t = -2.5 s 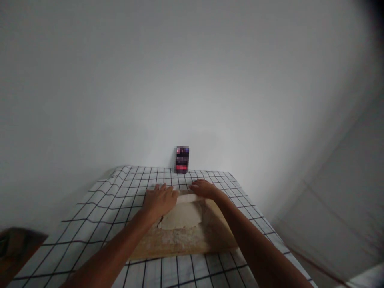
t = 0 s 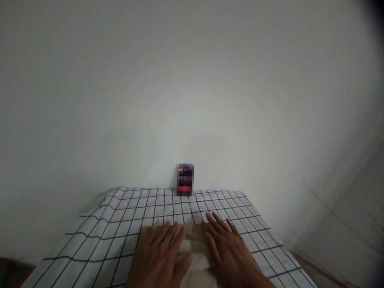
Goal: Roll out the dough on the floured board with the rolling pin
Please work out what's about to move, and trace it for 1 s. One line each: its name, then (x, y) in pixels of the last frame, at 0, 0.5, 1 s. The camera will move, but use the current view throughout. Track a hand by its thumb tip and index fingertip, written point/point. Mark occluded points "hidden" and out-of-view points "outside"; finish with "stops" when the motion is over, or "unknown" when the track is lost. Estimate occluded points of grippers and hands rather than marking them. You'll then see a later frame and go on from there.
pale wooden rolling pin: (196, 261) (191, 241) (196, 278)
left hand: (185, 260)/(188, 229) (177, 227)/(182, 223) (185, 282)/(190, 250)
right hand: (207, 238)/(199, 224) (201, 218)/(199, 215) (215, 264)/(208, 245)

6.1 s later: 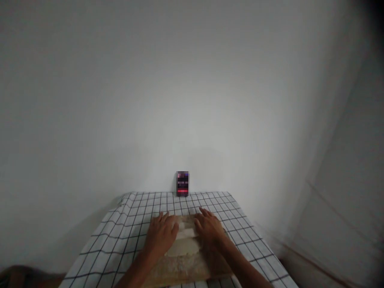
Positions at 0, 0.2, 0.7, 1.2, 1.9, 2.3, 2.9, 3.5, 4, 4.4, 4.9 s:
pale wooden rolling pin: (187, 233) (188, 233) (189, 231) (188, 224) (189, 231) (190, 230) (197, 230) (196, 229) (191, 224) (195, 222) (196, 237)
left hand: (176, 217)/(177, 214) (177, 229)/(181, 221) (180, 220)/(178, 219) (178, 218)/(178, 216) (181, 218)/(181, 216) (182, 222)/(183, 217) (183, 223)/(184, 218) (186, 219)/(185, 217) (184, 213)/(184, 208) (185, 212)/(184, 210) (189, 241)/(192, 224)
right hand: (196, 212)/(195, 211) (200, 220)/(196, 217) (199, 218)/(198, 217) (197, 211)/(196, 213) (201, 215)/(200, 220) (200, 220)/(198, 220) (200, 221)/(198, 223) (201, 218)/(202, 222) (206, 211)/(206, 214) (205, 210)/(203, 210) (207, 234)/(202, 223)

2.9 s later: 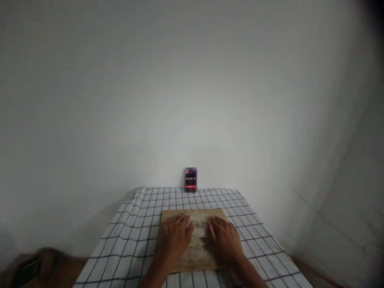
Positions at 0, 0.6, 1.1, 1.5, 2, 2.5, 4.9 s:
pale wooden rolling pin: (200, 232) (199, 231) (194, 226) (197, 224) (199, 239) (195, 221) (195, 224)
left hand: (186, 224)/(187, 220) (189, 221)/(188, 219) (186, 215)/(186, 209) (187, 213)/(187, 212) (192, 243)/(195, 225) (186, 207)/(185, 207) (185, 220)/(186, 219)
right hand: (203, 222)/(201, 225) (204, 219)/(205, 224) (208, 213)/(209, 216) (208, 212)/(205, 212) (210, 236)/(205, 225) (199, 203)/(199, 205) (205, 218)/(204, 218)

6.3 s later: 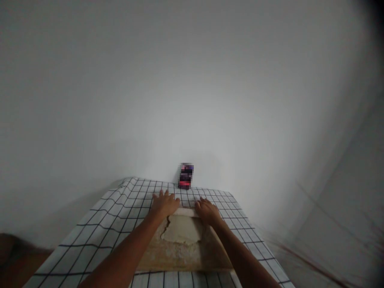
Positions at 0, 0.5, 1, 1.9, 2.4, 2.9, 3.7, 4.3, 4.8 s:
pale wooden rolling pin: (185, 212) (185, 240) (186, 213) (187, 215) (189, 217) (188, 227) (188, 214) (189, 246) (190, 224)
left hand: (177, 200)/(174, 197) (175, 251)/(181, 226) (181, 198)/(177, 196) (181, 212)/(178, 213) (186, 214)/(182, 215) (184, 218)/(183, 214) (183, 202)/(180, 202) (175, 249)/(183, 236) (185, 215)/(182, 215)
right hand: (196, 206)/(194, 206) (198, 245)/(194, 227) unknown

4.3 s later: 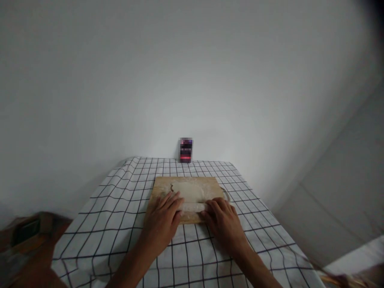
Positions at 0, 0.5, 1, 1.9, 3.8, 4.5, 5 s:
pale wooden rolling pin: (191, 207) (191, 190) (189, 181) (191, 194) (191, 188) (195, 219) (193, 195)
left hand: (179, 210)/(186, 200) (186, 184)/(184, 184) (183, 170)/(180, 177) (183, 185)/(180, 192) (184, 171)/(181, 178) (183, 229)/(192, 205) (188, 182)/(186, 178)
right hand: (203, 211)/(204, 203) (198, 187)/(199, 185) (195, 170)/(198, 178) (197, 185)/(202, 196) (199, 173)/(201, 177) (208, 228)/(203, 209) (201, 180)/(200, 178)

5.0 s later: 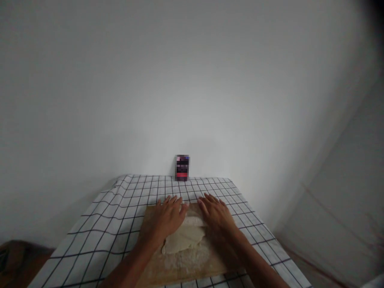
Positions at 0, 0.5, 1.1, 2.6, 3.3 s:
pale wooden rolling pin: (191, 222) (190, 214) (190, 238) (183, 210) (183, 230)
right hand: (200, 203)/(199, 200) (197, 197)/(198, 199) (203, 232)/(203, 227) (188, 196)/(191, 199) (194, 228)/(191, 219)

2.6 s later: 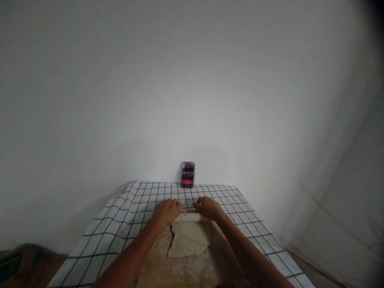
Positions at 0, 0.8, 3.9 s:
pale wooden rolling pin: (189, 218) (189, 237) (183, 217)
left hand: (177, 205)/(177, 209) (178, 234)/(181, 221) (175, 206)/(172, 202)
right hand: (194, 203)/(197, 207) (201, 236)/(197, 227) (190, 201)/(189, 206)

